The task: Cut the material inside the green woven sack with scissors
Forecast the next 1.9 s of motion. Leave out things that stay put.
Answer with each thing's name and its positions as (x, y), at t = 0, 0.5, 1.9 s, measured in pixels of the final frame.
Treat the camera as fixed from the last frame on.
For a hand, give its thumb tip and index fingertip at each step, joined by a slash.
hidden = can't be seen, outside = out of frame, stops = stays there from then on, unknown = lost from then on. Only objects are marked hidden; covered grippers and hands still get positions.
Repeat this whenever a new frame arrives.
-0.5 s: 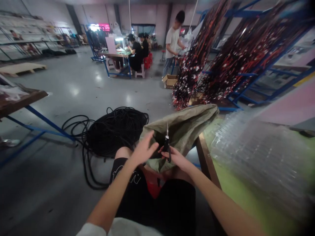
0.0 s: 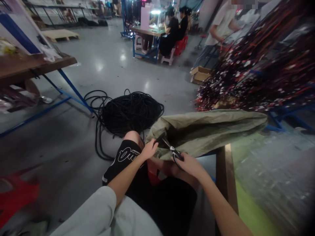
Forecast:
right hand: (174, 158)/(179, 161) (169, 156)/(172, 161) (170, 156)/(174, 163)

